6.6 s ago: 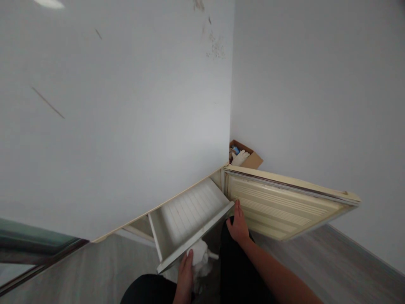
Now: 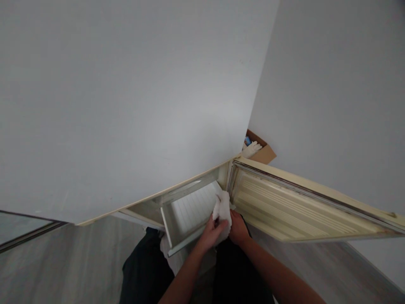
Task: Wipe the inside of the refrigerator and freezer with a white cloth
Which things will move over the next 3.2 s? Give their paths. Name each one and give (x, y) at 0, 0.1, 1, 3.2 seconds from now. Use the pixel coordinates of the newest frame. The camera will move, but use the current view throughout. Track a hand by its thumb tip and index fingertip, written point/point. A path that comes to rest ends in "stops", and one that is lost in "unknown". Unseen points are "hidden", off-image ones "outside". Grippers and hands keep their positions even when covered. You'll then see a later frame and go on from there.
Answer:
white cloth: (222, 215) (222, 213) (183, 217) hidden
white freezer drawer with clear front: (193, 216) (194, 216) (200, 212) (198, 210)
left hand: (227, 224)/(222, 213) (231, 221)/(222, 209) (175, 205)/(175, 210) unknown

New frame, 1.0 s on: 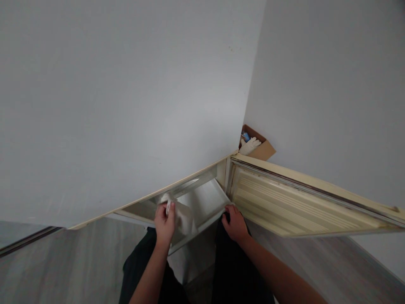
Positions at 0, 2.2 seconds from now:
right hand: (225, 215)/(224, 210) (202, 227)/(205, 222)

